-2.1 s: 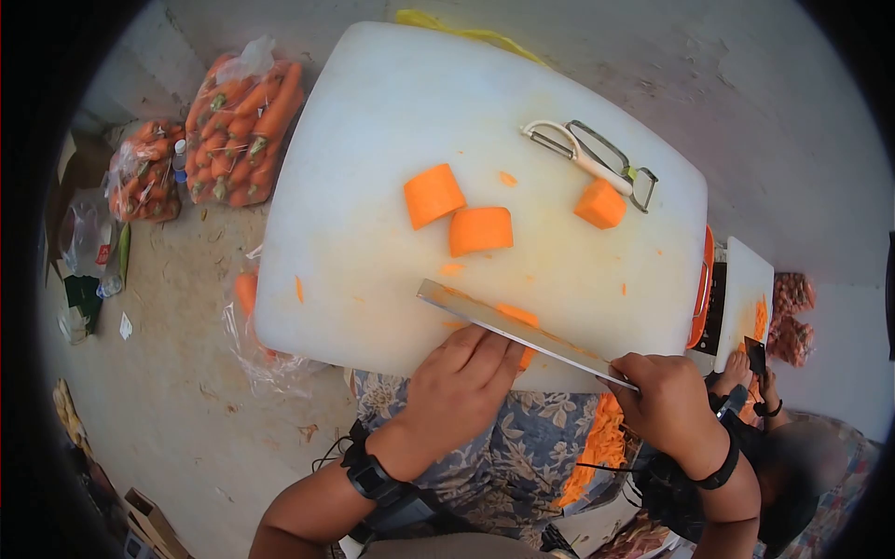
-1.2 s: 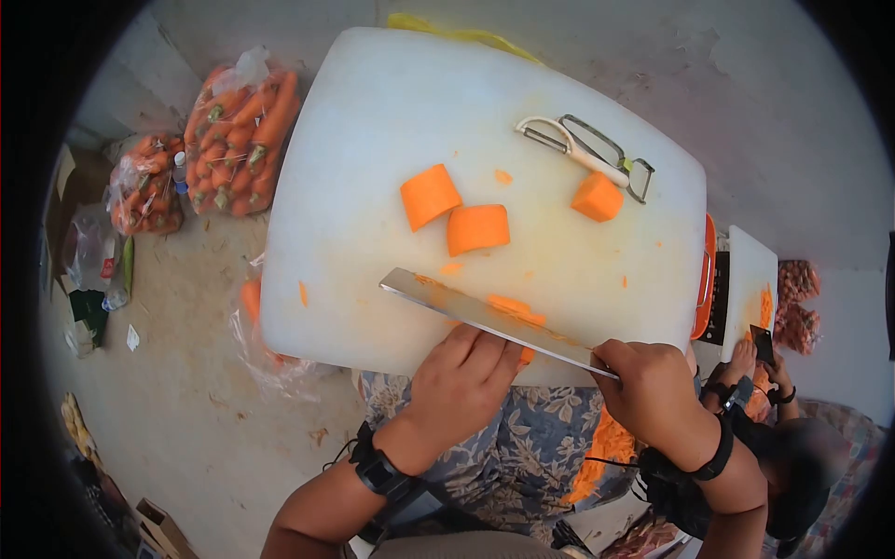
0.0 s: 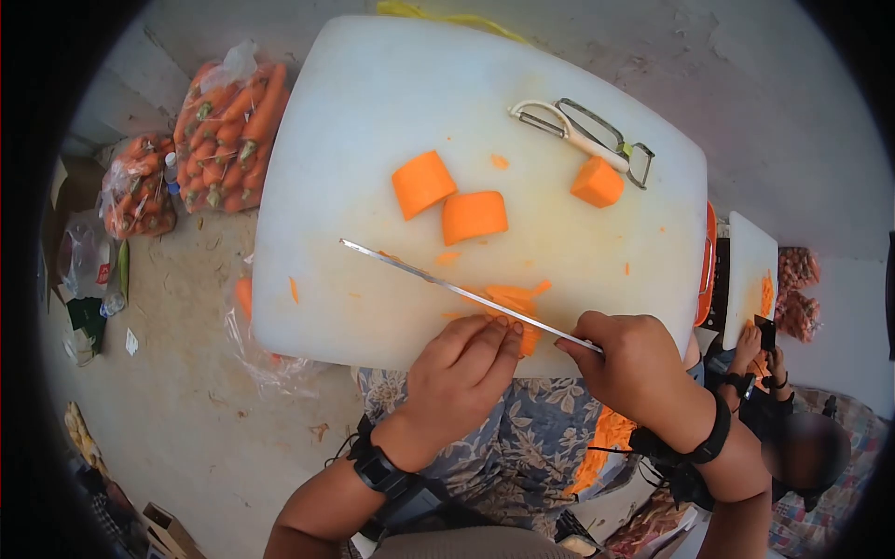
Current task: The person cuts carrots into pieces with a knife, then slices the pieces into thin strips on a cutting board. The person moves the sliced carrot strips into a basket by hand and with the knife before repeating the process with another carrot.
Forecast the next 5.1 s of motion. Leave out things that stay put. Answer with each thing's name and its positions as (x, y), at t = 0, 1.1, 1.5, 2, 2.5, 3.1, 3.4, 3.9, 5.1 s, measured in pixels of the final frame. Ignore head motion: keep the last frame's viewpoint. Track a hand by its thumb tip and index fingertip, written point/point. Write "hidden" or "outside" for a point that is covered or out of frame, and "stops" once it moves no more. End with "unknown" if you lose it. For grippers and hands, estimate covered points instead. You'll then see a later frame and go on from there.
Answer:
steel cleaver knife: (464, 293) (470, 280) (485, 300) (443, 299) (491, 294) (461, 266) (477, 293) (451, 271) (465, 287)
bunch of carrot slices and strips: (513, 317) (513, 313) (509, 313) (500, 307) (514, 321) (497, 316) stops
right hand: (573, 354)/(586, 347) (556, 350)/(571, 345) (579, 364)/(603, 365) (552, 355)/(568, 352) (584, 362)/(603, 359) (562, 353)/(576, 346) (580, 364)/(598, 359) (554, 351)/(571, 347) (574, 369)/(594, 364)

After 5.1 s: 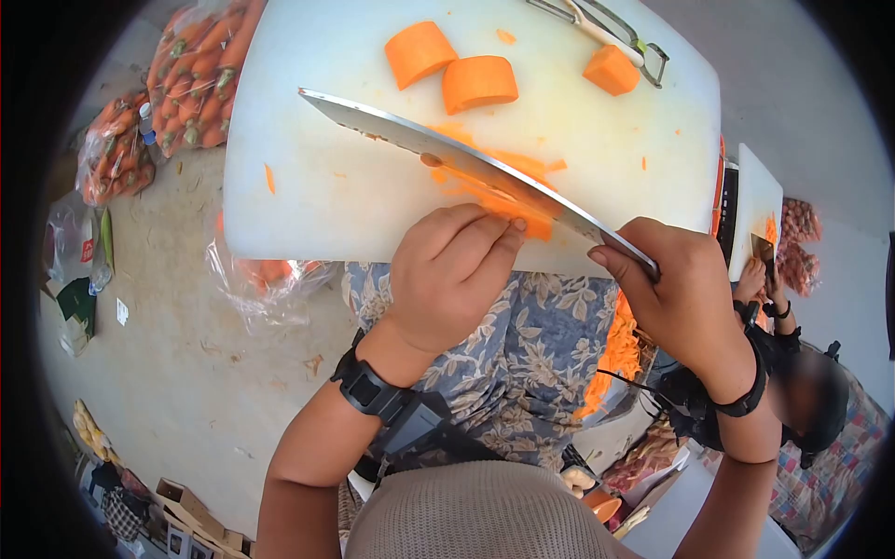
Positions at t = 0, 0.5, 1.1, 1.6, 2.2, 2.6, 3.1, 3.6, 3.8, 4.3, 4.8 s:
steel cleaver knife: (468, 164) (496, 156) (449, 166) (538, 162) (550, 149) (506, 167) (479, 191) (461, 174) (457, 182) (476, 184) (475, 154)
left hand: (505, 244)/(516, 227) (503, 242)/(515, 228) (500, 239)/(514, 227) (550, 255)/(522, 198) (509, 255)/(521, 224) (496, 249)/(513, 220) (500, 246)/(509, 222) (496, 235)/(504, 213) (497, 234)/(504, 213) (494, 236)/(504, 223) (495, 236)/(500, 227)
right hand: (599, 259)/(620, 255) (599, 247)/(615, 241) (567, 245)/(590, 249) (615, 254)/(629, 257) (619, 248)/(628, 250) (613, 272)/(630, 278) (600, 272)/(622, 275) (599, 254)/(615, 254) (595, 257)/(609, 258) (598, 263)/(612, 262) (581, 255)/(601, 260)

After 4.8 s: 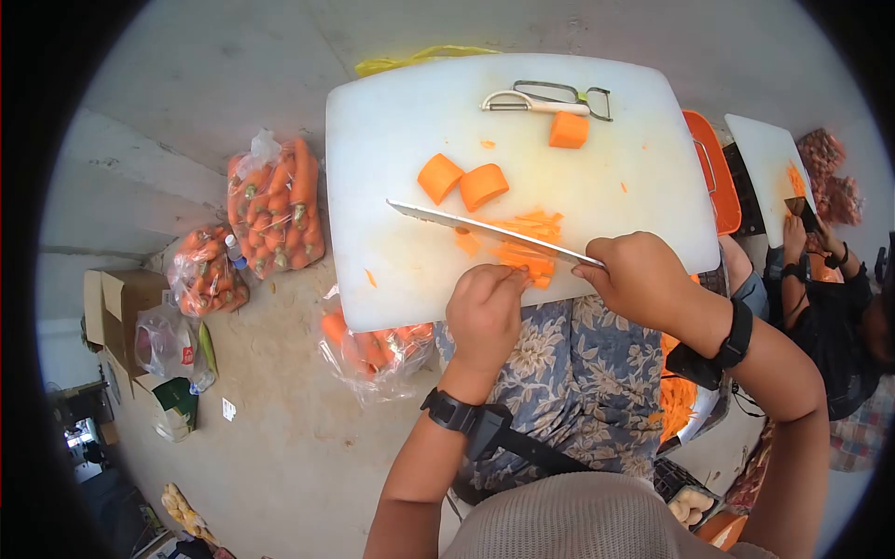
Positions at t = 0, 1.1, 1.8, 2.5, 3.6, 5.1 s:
steel cleaver knife: (489, 232) (491, 251) (484, 250) (510, 267) (478, 271) (724, 182)
bunch of carrot slices and strips: (526, 243) (521, 241) (521, 239) (519, 240) (527, 239) (709, 230)
left hand: (523, 281)/(522, 274) (518, 289)/(522, 283) (520, 286)/(520, 278) (511, 299)/(503, 293) (391, 301)/(379, 275) (394, 308)/(391, 281)
right hand: (582, 273)/(601, 272) (585, 290)/(607, 287) (571, 294)/(589, 292) (598, 312)/(615, 311) (536, 315)/(553, 317) (732, 224)/(738, 225)

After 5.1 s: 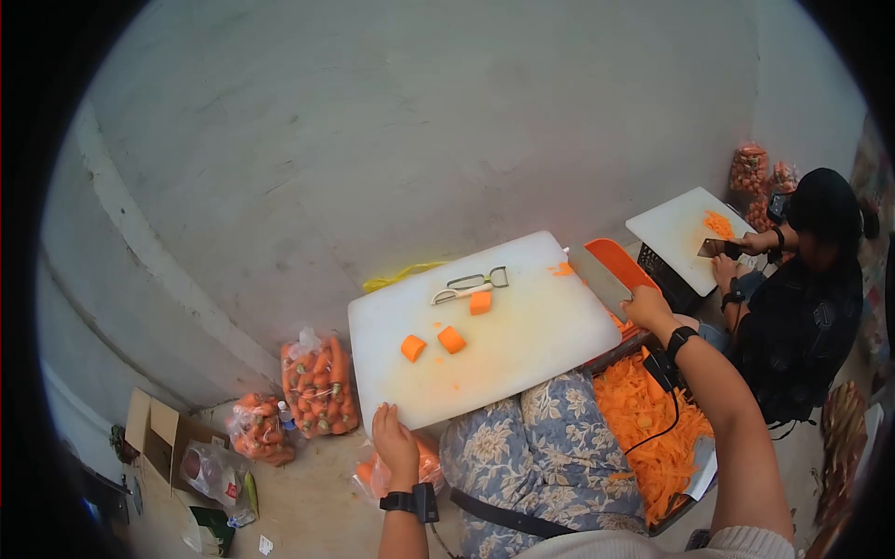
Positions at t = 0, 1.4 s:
steel cleaver knife: (601, 281) (551, 312)
left hand: (396, 424)/(393, 408) (404, 399)/(387, 380)
right hand: (620, 304)/(632, 302) (593, 333)/(604, 327)

